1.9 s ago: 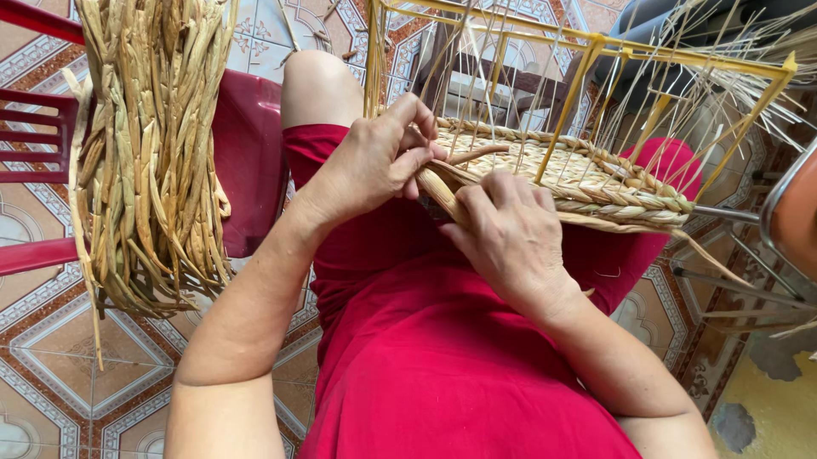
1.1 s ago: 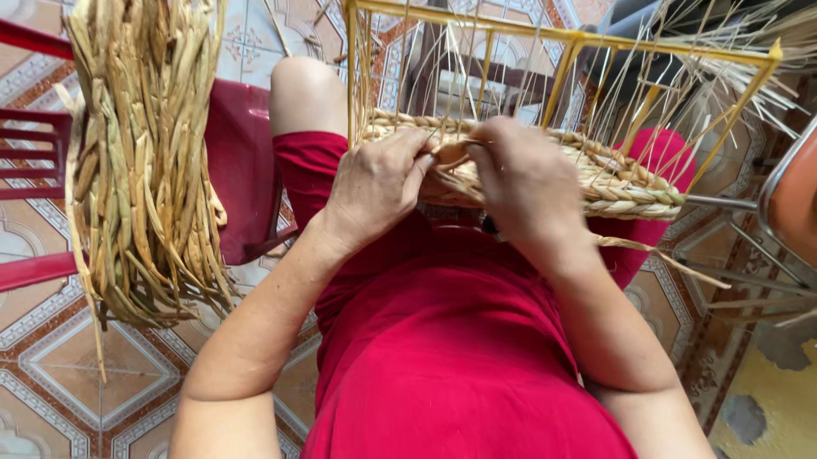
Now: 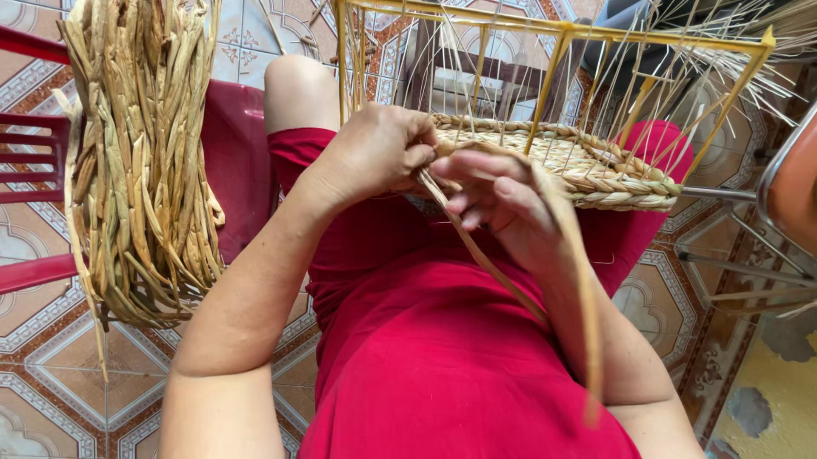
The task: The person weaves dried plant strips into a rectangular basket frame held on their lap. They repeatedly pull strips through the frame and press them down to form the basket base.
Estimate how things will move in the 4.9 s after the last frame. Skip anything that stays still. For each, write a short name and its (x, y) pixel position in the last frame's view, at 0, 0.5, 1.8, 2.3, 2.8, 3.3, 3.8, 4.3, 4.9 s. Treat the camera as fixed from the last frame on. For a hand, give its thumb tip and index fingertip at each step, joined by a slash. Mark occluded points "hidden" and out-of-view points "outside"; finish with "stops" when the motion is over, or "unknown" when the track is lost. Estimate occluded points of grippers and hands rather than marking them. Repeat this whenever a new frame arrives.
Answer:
thick dried plant strip: (568, 236) (493, 182) (490, 210) (503, 214) (479, 209) (478, 200) (498, 187) (513, 263) (520, 177)
long dried plant strip: (492, 268) (514, 293) (610, 94) (622, 228) (516, 183) (620, 236) (498, 174) (506, 199) (543, 256)
left hand: (432, 149)/(433, 142) (433, 143)/(439, 138) (433, 138)/(440, 130) (434, 156)/(448, 140) (447, 156)/(450, 155) (425, 128)/(424, 126) (472, 180)/(473, 169) (443, 161)/(454, 156) (484, 162)/(496, 153)
right hand: (499, 184)/(467, 161) (510, 189)/(525, 184) (491, 147)/(482, 143) (457, 142)/(442, 124) (488, 174)/(502, 141) (491, 169)/(500, 160) (526, 176)/(514, 164) (479, 140)/(480, 129) (532, 195)/(543, 162)

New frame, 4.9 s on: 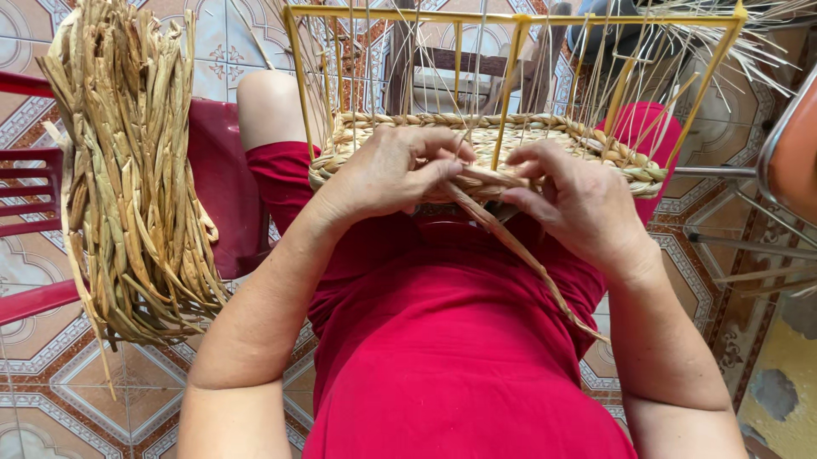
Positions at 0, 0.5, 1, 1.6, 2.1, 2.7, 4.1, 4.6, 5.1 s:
thick dried plant strip: (495, 177) (505, 182) (650, 185) (500, 207) (535, 249) (522, 180) (534, 168) (599, 171) (585, 198)
long dried plant strip: (523, 255) (522, 244) (570, 119) (551, 141) (538, 184) (704, 238) (567, 216) stops
left hand: (456, 166)/(469, 154) (440, 164)/(433, 129) (465, 161)/(453, 154) (454, 149)/(455, 152) (472, 139)/(473, 149) (489, 176)/(487, 149) (395, 164)/(384, 145) (434, 191)/(427, 140) (411, 206)/(401, 160)
right hand: (509, 194)/(518, 160) (516, 195)/(528, 179) (513, 187)/(501, 175) (498, 174)/(492, 165) (524, 186)/(536, 177) (542, 179)/(551, 173) (560, 172)/(578, 150) (634, 159)/(622, 140) (620, 187)/(612, 166)

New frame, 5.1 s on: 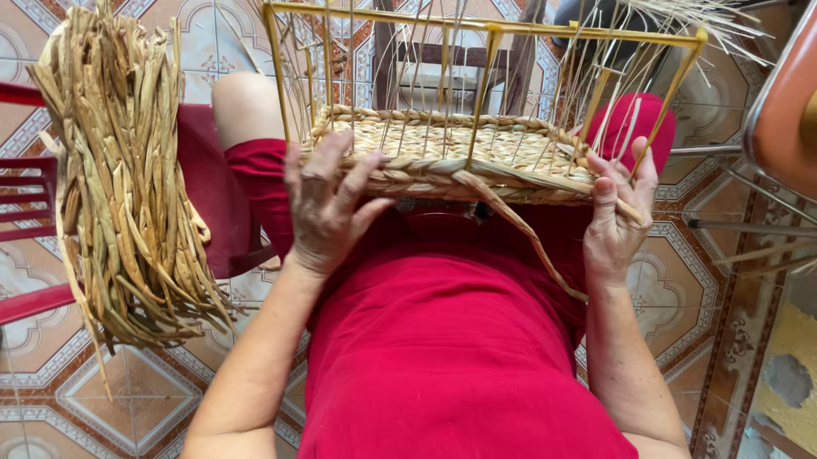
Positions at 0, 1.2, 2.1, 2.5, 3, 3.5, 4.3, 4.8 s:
thick dried plant strip: (568, 187) (553, 173) (592, 189) (533, 179) (539, 203) (563, 225) (554, 119) (557, 187)
long dried plant strip: (526, 229) (526, 229) (502, 213) (623, 155) (573, 81) (580, 193) (650, 277) (591, 247)
left hand: (394, 200)/(378, 153) (420, 162)/(429, 134) (457, 184)/(485, 152) (488, 162)/(487, 147) (480, 147)/(476, 142) (497, 152)/(504, 140) (500, 149)/(496, 145) (521, 150)/(525, 152)
right hand: (601, 175)/(595, 154) (601, 172)/(597, 149) (509, 224)/(530, 197) (557, 198)/(559, 185) (516, 159)/(510, 153) (566, 186)/(577, 179) (516, 171)/(510, 159) (572, 190)/(588, 183)

